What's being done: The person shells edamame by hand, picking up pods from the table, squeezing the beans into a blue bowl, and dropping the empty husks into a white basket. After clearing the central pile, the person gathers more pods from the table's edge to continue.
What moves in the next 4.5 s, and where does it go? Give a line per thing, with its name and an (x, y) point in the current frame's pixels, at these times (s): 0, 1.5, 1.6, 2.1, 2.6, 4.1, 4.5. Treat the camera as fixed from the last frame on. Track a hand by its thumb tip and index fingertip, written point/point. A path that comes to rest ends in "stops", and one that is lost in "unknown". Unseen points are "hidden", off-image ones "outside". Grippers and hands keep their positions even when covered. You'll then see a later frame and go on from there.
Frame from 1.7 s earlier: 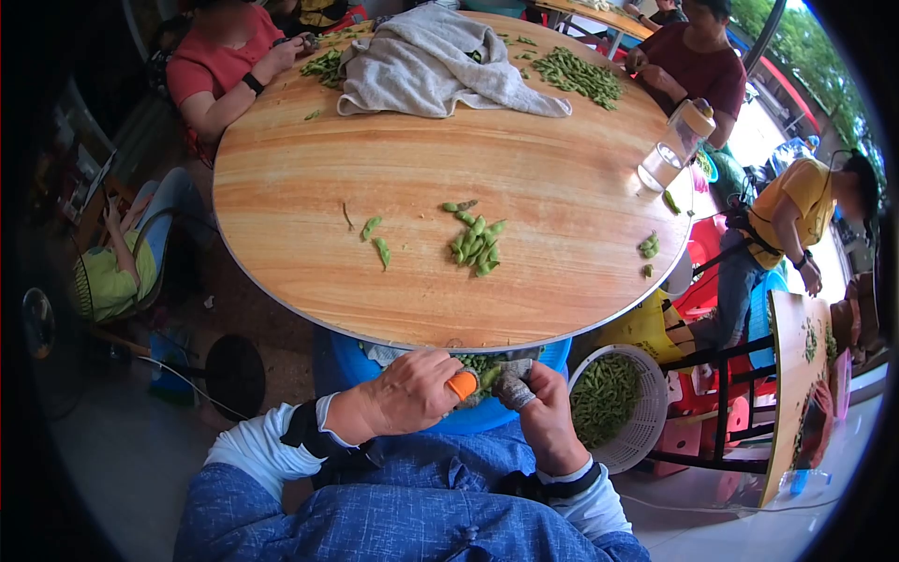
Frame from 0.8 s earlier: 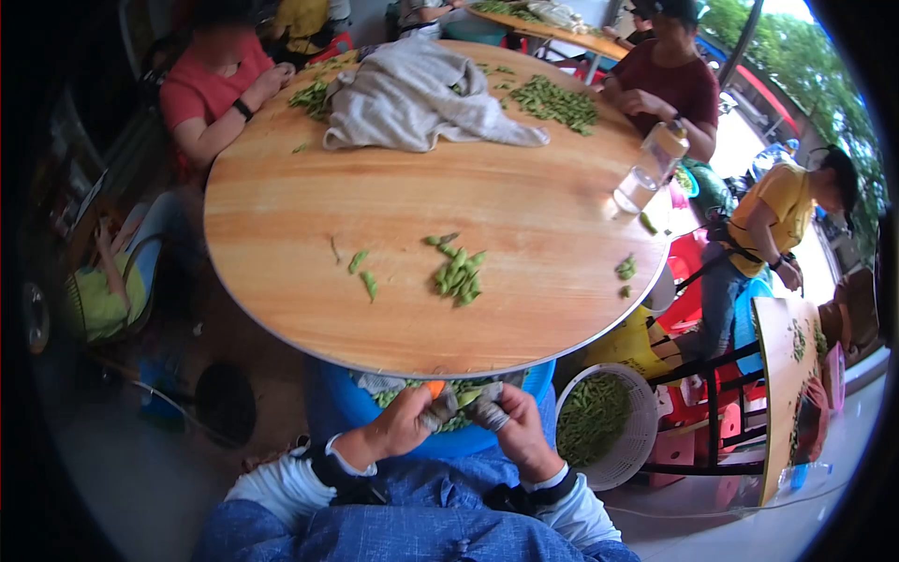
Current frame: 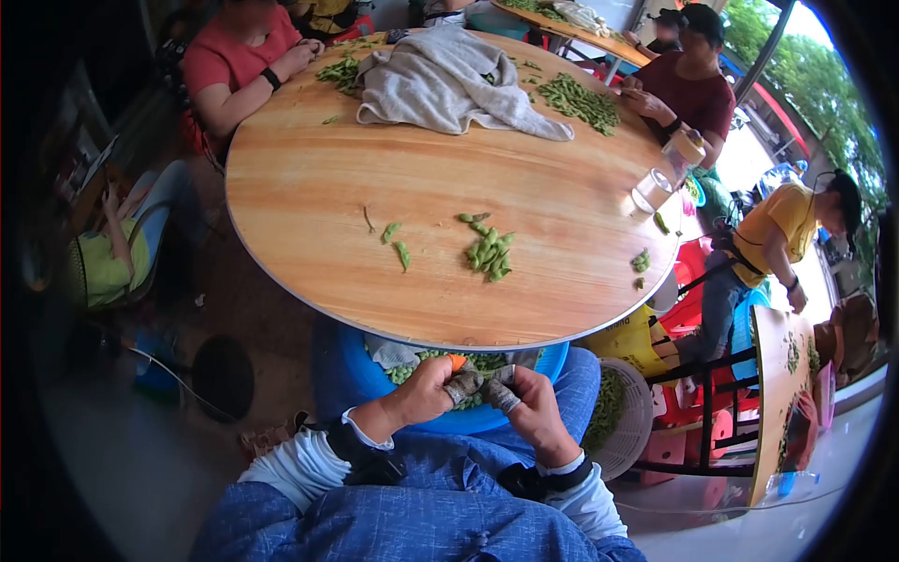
brown-tipped edamame pod: (473, 218) (472, 213) (482, 216) (518, 304) (513, 314) hidden hidden
left hand: (479, 379)/(481, 381) (457, 220)/(458, 210) (473, 232)/(473, 225) (504, 320)/(505, 317) (494, 339)/(501, 324) (495, 386)/(492, 376) (451, 376)/(465, 369)
right hand: (486, 388)/(481, 386) (565, 362)/(566, 354) (555, 347)/(554, 335) (528, 328)/(513, 319) (515, 332)/(507, 322) (552, 359)/(560, 359) (540, 334)/(545, 317)

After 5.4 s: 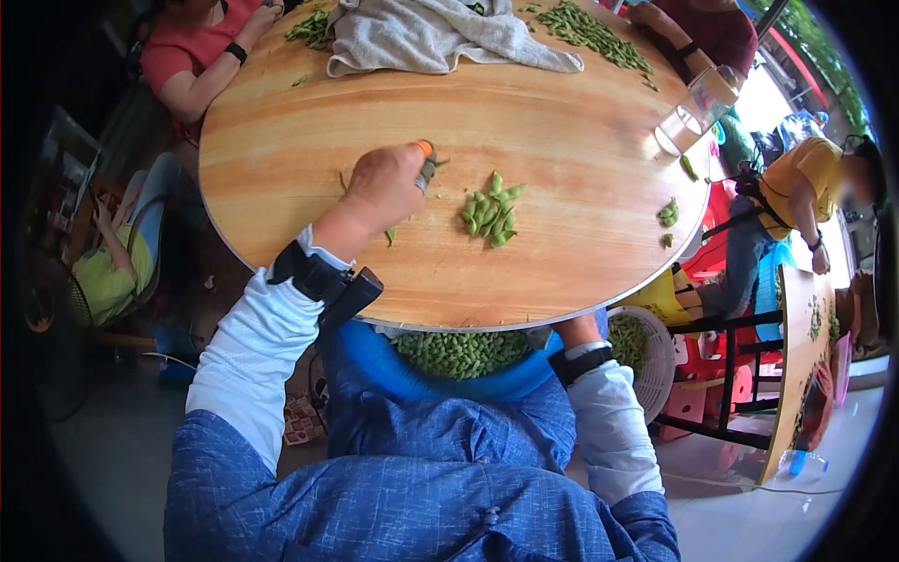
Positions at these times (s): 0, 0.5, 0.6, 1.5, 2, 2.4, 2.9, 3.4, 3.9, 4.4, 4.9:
green edamame pod: (437, 163) (494, 305) (503, 318) (498, 338) (495, 340) (496, 342) (495, 340) (493, 344) (496, 352) (485, 350) (479, 362)
left hand: (418, 172)/(426, 166) (479, 306)/(484, 313) (491, 320)/(493, 326) (476, 341)/(478, 346) (480, 347)/(478, 354) (481, 346)/(479, 355) (476, 351)/(481, 335) (482, 334)/(487, 352) (485, 364)/(474, 381) (471, 360)/(485, 363) (469, 372)/(484, 364)
right hand: (544, 283)/(551, 264) (599, 344)/(596, 333) (557, 346)/(549, 328) (509, 351)/(497, 347) (508, 351)/(496, 346) (509, 349)/(496, 346) (512, 342)/(500, 334) (509, 358)/(493, 343) (512, 371)/(496, 360) (500, 357)/(495, 349) (504, 369)/(500, 359)

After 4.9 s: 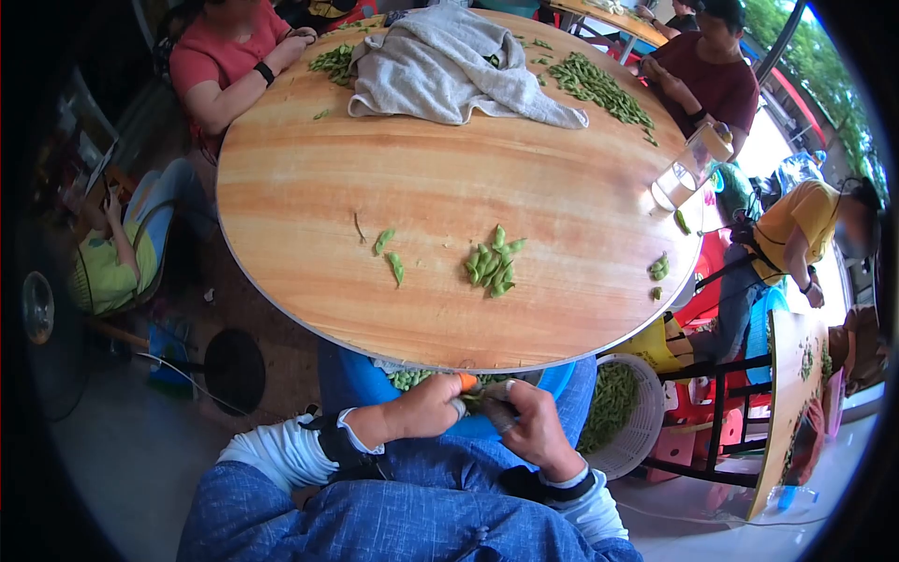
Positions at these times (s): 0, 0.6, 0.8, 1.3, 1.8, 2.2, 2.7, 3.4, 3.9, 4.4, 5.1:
small pile of edamame pods: (493, 264) (493, 276) (484, 302) (445, 325) stops
green edamame pod: hidden hidden hidden hidden hidden hidden hidden (479, 331) (484, 359) (486, 359) (488, 368)
left hand: (463, 408)/(477, 402) (507, 250)/(515, 219) (496, 292)/(505, 252) (400, 285)/(379, 223) (354, 215)/(347, 183) (244, 267)/(238, 240) (435, 319)/(442, 306) (476, 330)/(480, 290) (478, 360)/(482, 351) (472, 372)/(483, 353) (453, 383)/(460, 366)
right hand: (496, 407)/(493, 397) (622, 391)/(627, 378) (647, 322)/(649, 303) (700, 316)/(699, 313) (660, 374)/(659, 367) (637, 369)/(638, 355) (599, 387)/(602, 379) (497, 334)/(489, 308) (522, 345)/(517, 324) (504, 368)/(501, 345) (507, 377)/(496, 362)

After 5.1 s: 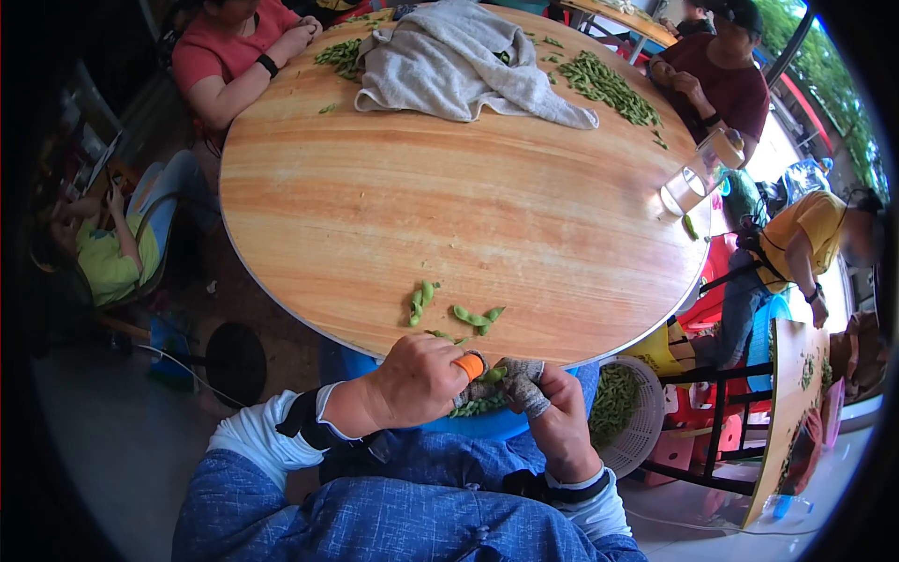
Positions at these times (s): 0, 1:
left hand: (456, 388)/(464, 371) (489, 378)/(481, 383)

